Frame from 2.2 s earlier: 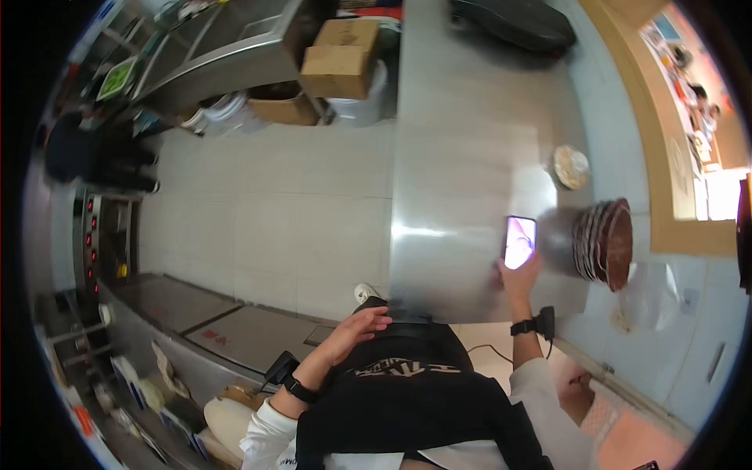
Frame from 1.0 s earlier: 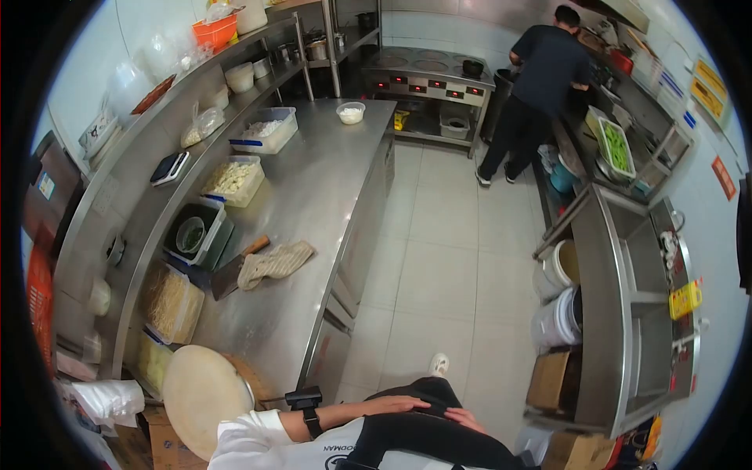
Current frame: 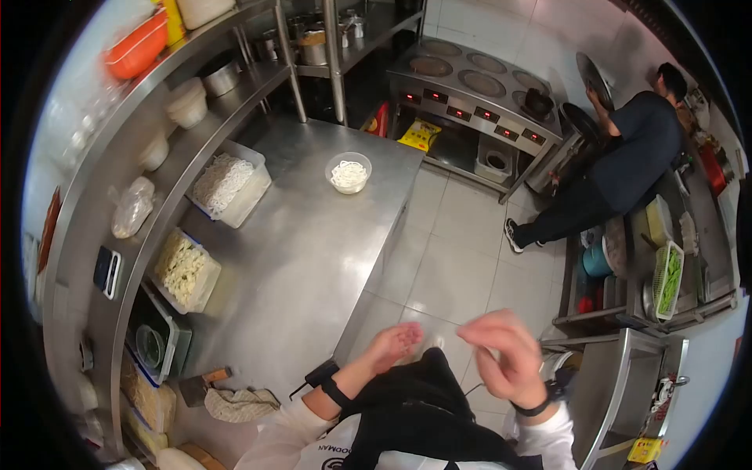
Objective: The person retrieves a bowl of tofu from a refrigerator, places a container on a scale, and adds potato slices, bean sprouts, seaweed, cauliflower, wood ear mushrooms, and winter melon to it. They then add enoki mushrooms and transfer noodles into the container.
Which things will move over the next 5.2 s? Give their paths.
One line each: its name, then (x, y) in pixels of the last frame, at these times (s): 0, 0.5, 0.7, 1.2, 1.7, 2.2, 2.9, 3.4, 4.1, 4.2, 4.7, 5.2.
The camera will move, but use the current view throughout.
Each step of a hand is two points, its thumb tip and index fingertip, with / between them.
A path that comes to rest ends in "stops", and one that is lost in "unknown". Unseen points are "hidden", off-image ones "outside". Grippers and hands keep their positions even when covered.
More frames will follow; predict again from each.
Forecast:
small clear bowl of tofu: (348, 174) (348, 174) (348, 174) (327, 169) stops
steel refrigerator door: (292, 458) (292, 458) (292, 458) (292, 458) (292, 458) (292, 458) outside outside outside outside outside hidden
beige cleaning cloth: (241, 404) (241, 404) (241, 404) (241, 404) (241, 404) (241, 404) (241, 404) (241, 404) (241, 404) (241, 404) (241, 404) (264, 403)
left hand: (406, 328)/(418, 326) (374, 198)/(379, 199) (351, 197)/(358, 204) (333, 188)/(334, 186) (371, 378)/(367, 372) (341, 465)/(334, 460) (302, 444)/(298, 443) outside outside outside outside outside
right hand: (476, 347)/(467, 337) (539, 134)/(544, 125) (481, 152)/(476, 146) (451, 170)/(448, 169) (415, 277)/(412, 280) (393, 422)/(391, 426) (283, 453)/(281, 455) (322, 458)/(316, 460) (346, 468)/outside outside outside (282, 405)/(266, 399)

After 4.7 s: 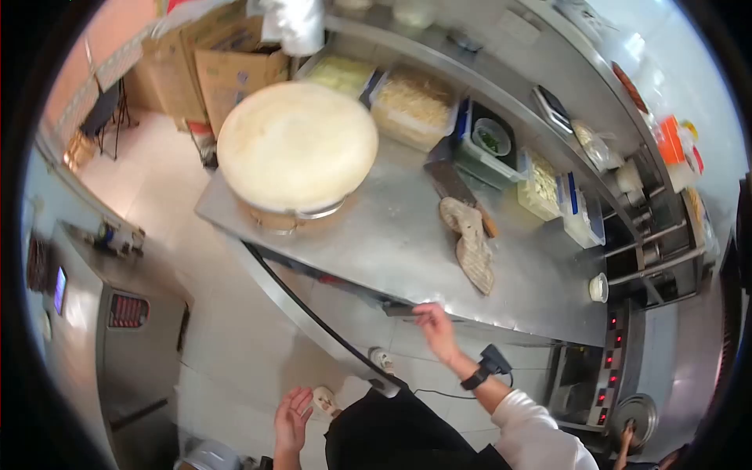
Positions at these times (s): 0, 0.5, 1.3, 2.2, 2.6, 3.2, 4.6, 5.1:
beige cleaning cloth: (469, 243) (468, 272) (539, 249) stops
blue and white digital scale: (552, 109) (552, 109) (554, 106) (360, 125) (306, 135) stops
left hand: (290, 399)/(302, 390) (417, 324)/(429, 319) (434, 236)/(439, 234) (294, 207)/(305, 209) (262, 201)/(269, 203) (424, 240)/(428, 243) (556, 262)/(554, 265) (457, 418)/(455, 426)
right hand: (421, 324)/(416, 312) (491, 299)/(492, 281) (548, 124)/(560, 114) (382, 143)/(369, 125) (304, 166)/(294, 148) (530, 276)/(529, 266) (614, 156)/(614, 155) (627, 160)/(626, 154)

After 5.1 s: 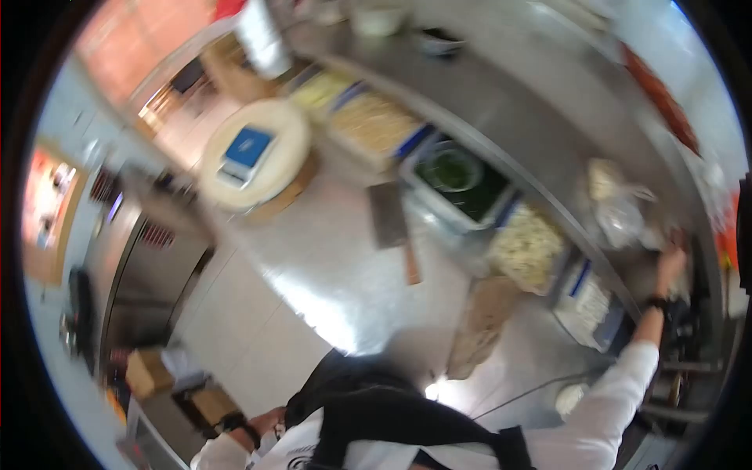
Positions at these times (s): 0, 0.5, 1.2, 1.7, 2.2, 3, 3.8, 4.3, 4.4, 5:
clear round plastic container: (664, 235) (535, 264) (286, 188) (238, 140) (254, 145) stops
left hand: (290, 417)/(288, 422) (229, 386)/(230, 382) (166, 353)/(174, 350) (160, 250)/(167, 248) (201, 181)/(210, 169) (220, 129)/(226, 130) (230, 136)/(243, 141) (228, 132)/(238, 140) (227, 130)/(234, 134) (229, 129)/(234, 126)
right hand: (671, 244)/(675, 233) (519, 315)/(528, 309) (263, 221)/(268, 216) (225, 162)/(220, 157) (237, 180)/(241, 164) (231, 181)/(230, 168) (315, 102)/(314, 94) (318, 110)/(323, 103) (318, 110)/(324, 104) (322, 124)/(329, 112)

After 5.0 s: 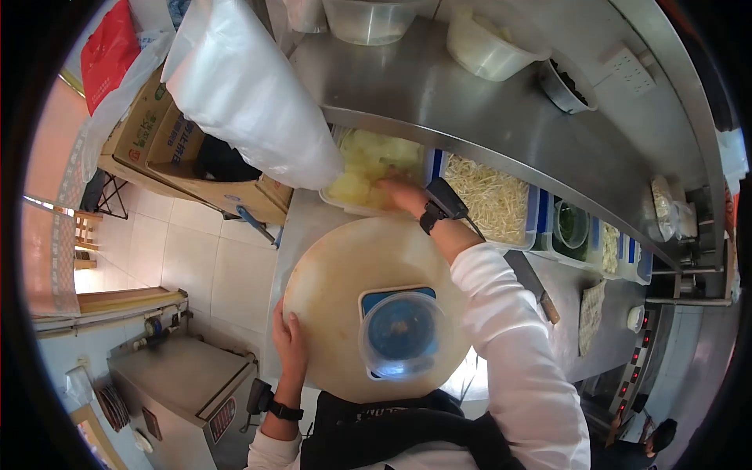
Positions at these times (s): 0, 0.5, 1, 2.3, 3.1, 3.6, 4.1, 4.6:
handful of potato slices: hidden (402, 170) (403, 176) (393, 327) stops
handful of bean sprouts: hidden hidden hidden hidden hidden (488, 206) (508, 202) (530, 222)
right hand: (382, 205)/(377, 181) (395, 162)/(395, 160) (397, 174)/(397, 166) (484, 296)/(483, 292) (497, 206)/(499, 189) (496, 217)/(494, 200) (516, 213)/(515, 199) (542, 239)/(546, 230)

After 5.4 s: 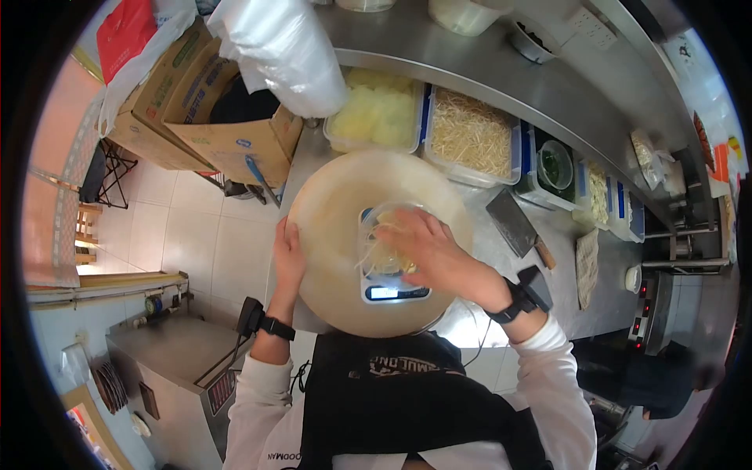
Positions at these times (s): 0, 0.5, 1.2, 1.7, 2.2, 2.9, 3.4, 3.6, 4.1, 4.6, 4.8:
handful of green seaweed strips: hidden hidden hidden (540, 169) (561, 166) (598, 163) (408, 233) (397, 243) stops
left hand: (293, 225)/(290, 216) (295, 224)/(293, 215) (293, 224)/(291, 218) (293, 224)/(291, 218) (289, 224)/(291, 224) (292, 224)/(293, 221) (291, 226)/(292, 221) (292, 226)/(290, 220) (292, 226)/(290, 221) (292, 236)/(281, 223) (309, 262)/(295, 239)
right hand: (411, 265)/(391, 226) (446, 149)/(440, 144) (551, 168)/(553, 160) (537, 176)/(540, 159) (566, 163)/(566, 154) (610, 158)/(603, 149) (429, 229)/(426, 223) (427, 240)/(428, 230) (425, 249)/(431, 241) (444, 240)/(436, 234) (447, 235)/(437, 230)

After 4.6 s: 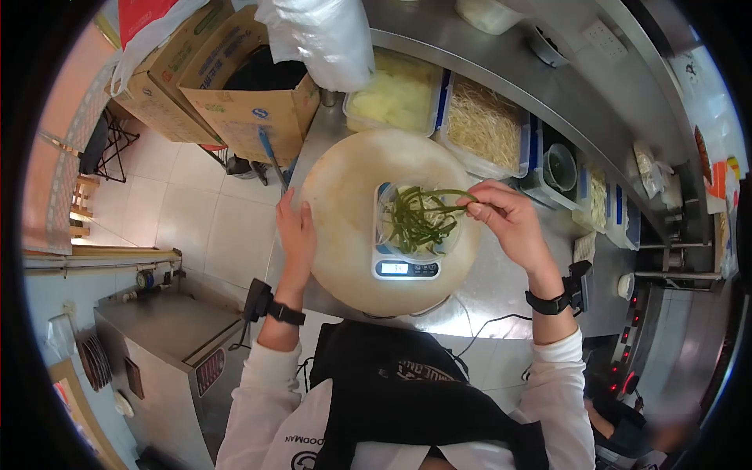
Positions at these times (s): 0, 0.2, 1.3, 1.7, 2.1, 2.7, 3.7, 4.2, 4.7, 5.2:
handful of cauliflower florets: hidden hidden hidden hidden hidden hidden (588, 213) (611, 200) (451, 211) (423, 228)
left hand: (307, 205)/(295, 192) (325, 230)/(313, 206) (362, 268)/(362, 249) (371, 269)/(368, 249) (344, 267)/(334, 255) (323, 267)/(311, 258) (326, 268)/(313, 258) (339, 271)/(339, 258) (349, 276)/(349, 256) (338, 262)/(345, 257)
right hand: (469, 211)/(461, 205) (474, 204)/(464, 200) (566, 170)/(549, 169) (513, 209)/(509, 197) (598, 216)/(599, 211) (594, 210)/(594, 205) (597, 213)/(594, 208) (614, 199)/(615, 193) (472, 228)/(466, 201) (570, 59)/(563, 53)

